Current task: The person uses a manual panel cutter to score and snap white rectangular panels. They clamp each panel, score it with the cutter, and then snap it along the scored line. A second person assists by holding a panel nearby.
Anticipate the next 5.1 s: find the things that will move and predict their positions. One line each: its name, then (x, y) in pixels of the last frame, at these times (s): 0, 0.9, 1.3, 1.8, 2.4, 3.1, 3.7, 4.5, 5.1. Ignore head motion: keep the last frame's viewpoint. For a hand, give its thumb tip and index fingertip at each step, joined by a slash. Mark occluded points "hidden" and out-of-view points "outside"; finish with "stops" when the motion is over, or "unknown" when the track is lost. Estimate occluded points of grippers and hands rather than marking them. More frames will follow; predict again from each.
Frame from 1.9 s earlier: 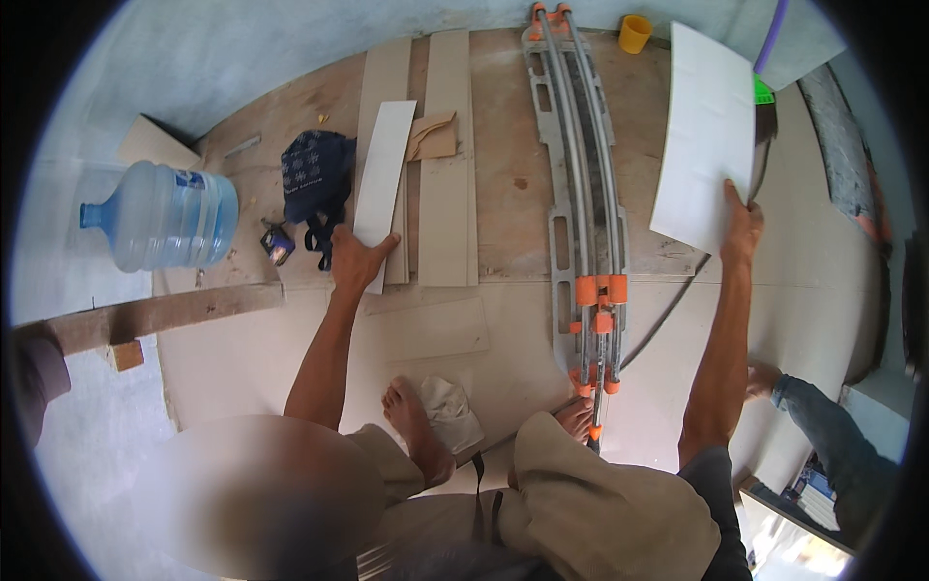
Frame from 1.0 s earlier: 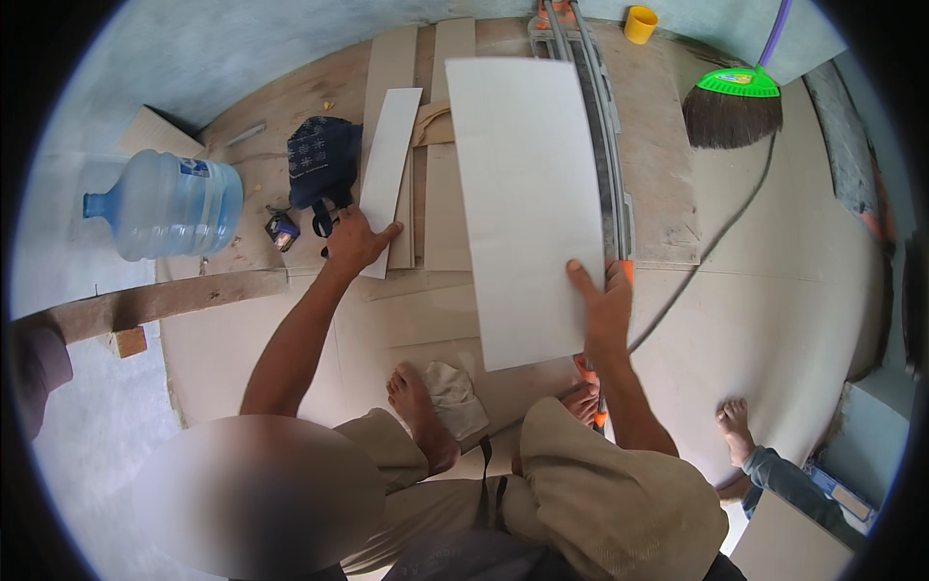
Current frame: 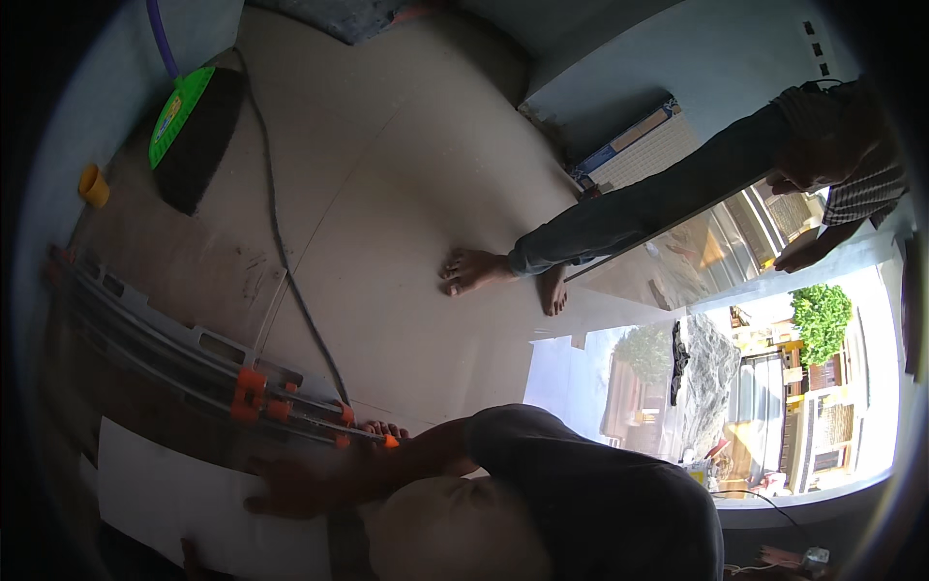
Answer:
wide white tile panel: (211, 516) (151, 541) hidden hidden hidden outside outside outside outside
narrow white tile strip: (87, 474) (87, 474) (87, 474) (87, 474) (87, 474) (87, 474) (87, 474) (87, 474) (141, 523)
left hand: (185, 545)/(200, 534) (122, 573)/(136, 569) unknown
right hand: (252, 506)/(251, 468) (263, 420)/(262, 415) (266, 484)/(262, 474) (157, 526)/(152, 520) outside unknown

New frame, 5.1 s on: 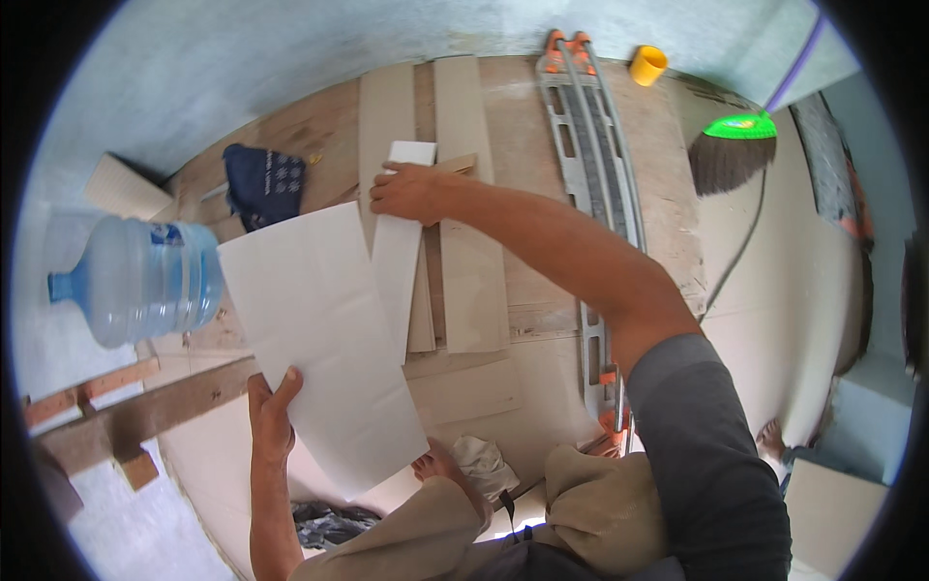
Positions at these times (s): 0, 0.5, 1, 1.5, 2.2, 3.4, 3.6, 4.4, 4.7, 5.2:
wide white tile panel: (322, 341) (326, 368) (422, 334) (456, 343) (400, 328) (420, 352) (419, 355) (442, 370) (476, 387) (505, 380)
narrow white tile strip: (398, 247) (438, 181) (502, 236) (508, 305) (424, 398) (455, 314) (454, 317) (461, 330) (480, 347) (478, 346)
left hand: (296, 366)/(300, 352) (284, 377)/(302, 363) (372, 330)/(395, 319) (414, 323)/(436, 317) (337, 340)/(363, 328) (381, 346)/(413, 326) (380, 349)/(413, 325) (376, 369)/(399, 353) (348, 371)/(323, 348) (462, 355)/(434, 359)
right hand: (419, 212)/(380, 208) (500, 173)/(472, 130) (529, 317)/(577, 270) (528, 380)/(571, 334) (523, 433)/(536, 367) (487, 377)/(532, 339) (485, 378)/(532, 340) (505, 341)/(537, 338) (520, 345)/(551, 328) (499, 346)/(516, 307)

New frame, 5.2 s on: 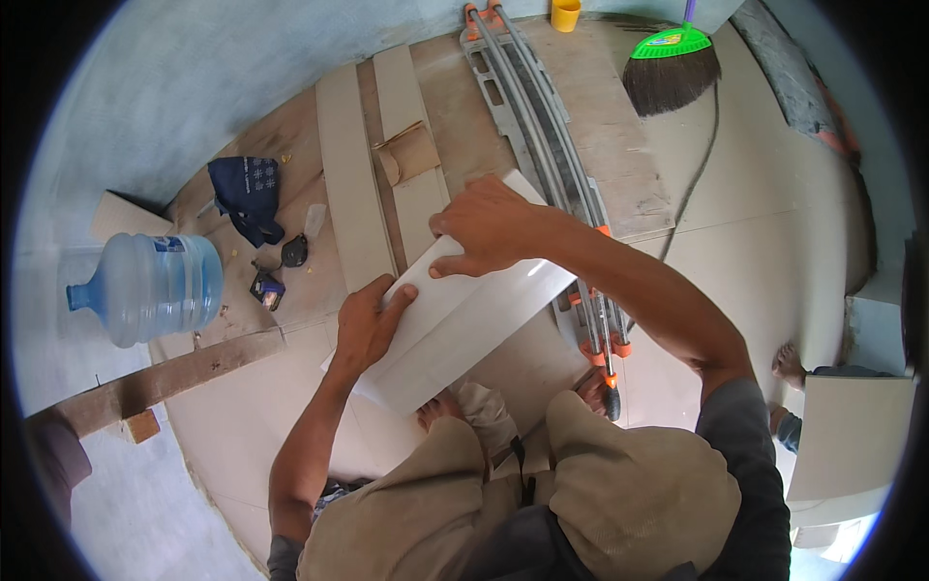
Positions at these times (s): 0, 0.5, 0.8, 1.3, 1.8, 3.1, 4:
wide white tile panel: (462, 308) (460, 265) (479, 277) (475, 295) (483, 291) (490, 227) (484, 232)
narrow white tile strip: (428, 276) (416, 267) (439, 285) (440, 303) (445, 302) (447, 237) (446, 243)
left hand: (414, 286)/(397, 301) (399, 270)/(419, 281) (428, 292)/(440, 303) (471, 310)/(415, 304) (471, 310)/(418, 304) (490, 344)/(440, 329) (491, 342)/(437, 331)
right hand: (445, 271)/(461, 238) (487, 296)/(487, 302) (508, 288)/(518, 304) (510, 306)/(516, 313) (515, 308)/(519, 311) (517, 223)/(520, 231) (513, 232)/(518, 238)

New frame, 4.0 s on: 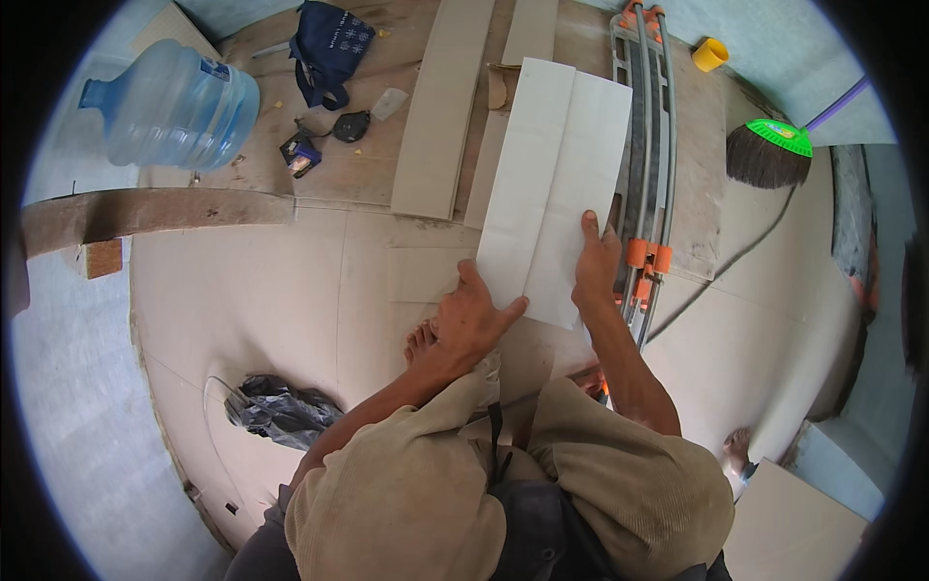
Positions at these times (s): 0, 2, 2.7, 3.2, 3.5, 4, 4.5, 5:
wide white tile panel: (562, 196) (559, 226) (514, 169) (367, 187) (422, 196) (525, 163) (568, 140) (602, 140)
narrow white tile strip: (521, 187) (521, 219) (471, 169) (331, 213) (381, 214) (484, 165) (531, 134) (559, 131)
left hand: (521, 301)/(470, 268) (509, 211)/(513, 207) (454, 140)/(459, 140) (309, 198)/(317, 189) (356, 205)/(365, 197) (468, 146)/(472, 143) (522, 112)/(525, 112) (549, 108)/(549, 112)
right hand: (588, 210)/(583, 217) (585, 246)/(576, 250) (733, 294)/(716, 272) unknown

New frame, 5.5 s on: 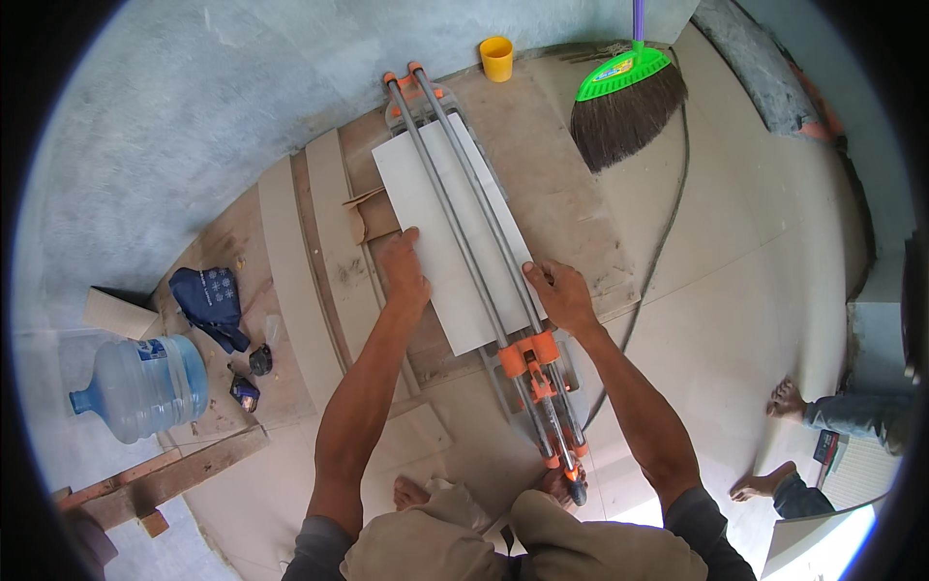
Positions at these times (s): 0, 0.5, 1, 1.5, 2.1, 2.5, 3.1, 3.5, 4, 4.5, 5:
wide white tile panel: (467, 229) (473, 214) (473, 209) (473, 206) (472, 206) (473, 208) (475, 207) (481, 206) (484, 196) (485, 201) (476, 206)
narrow white tile strip: (431, 241) (440, 227) (441, 222) (441, 218) (440, 215) (440, 219) (445, 217) (449, 217) (453, 213) (454, 215) (443, 218)
left hand: (414, 230)/(417, 232) (424, 209)/(426, 217) (423, 203)/(426, 215) (424, 200)/(424, 216) (424, 200)/(422, 214) (424, 199)/(423, 213) (429, 200)/(424, 216) (436, 242)/(425, 222) (431, 200)/(412, 182) (430, 195)/(413, 178) (420, 199)/(408, 183)
right hand: (528, 264)/(537, 278) (534, 247)/(542, 265) (534, 239)/(542, 258) (533, 235)/(541, 254) (533, 232)/(545, 252) (533, 234)/(544, 252) (535, 232)/(544, 244) (538, 229)/(551, 242) (545, 230)/(558, 246) (545, 232)/(556, 245) (535, 239)/(544, 253)

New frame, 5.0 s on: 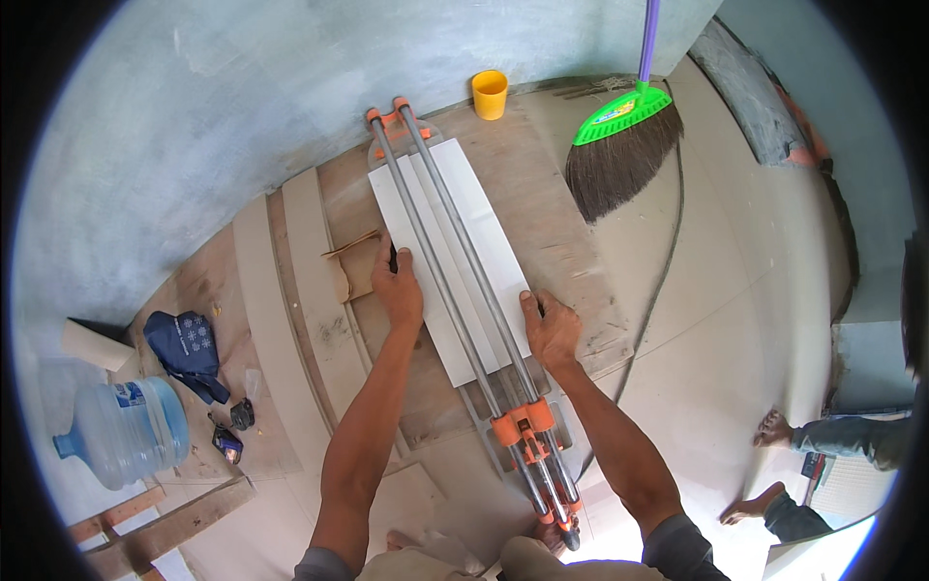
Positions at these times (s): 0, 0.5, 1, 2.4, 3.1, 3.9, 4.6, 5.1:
left hand: (402, 250)/(390, 231) (402, 251)/(388, 231) (413, 246)/(394, 225) (402, 250)/(387, 230) (397, 252)/(384, 228) (394, 247)/(385, 226) (395, 246)/(385, 224) (404, 298)/(394, 275)
right hand: (524, 293)/(532, 306) (523, 293)/(530, 303) (492, 271)/(487, 238) (499, 234)/(511, 245) (496, 236)/(506, 249) (500, 246)/(512, 264) (501, 249)/(511, 260) (528, 274)/(535, 273)

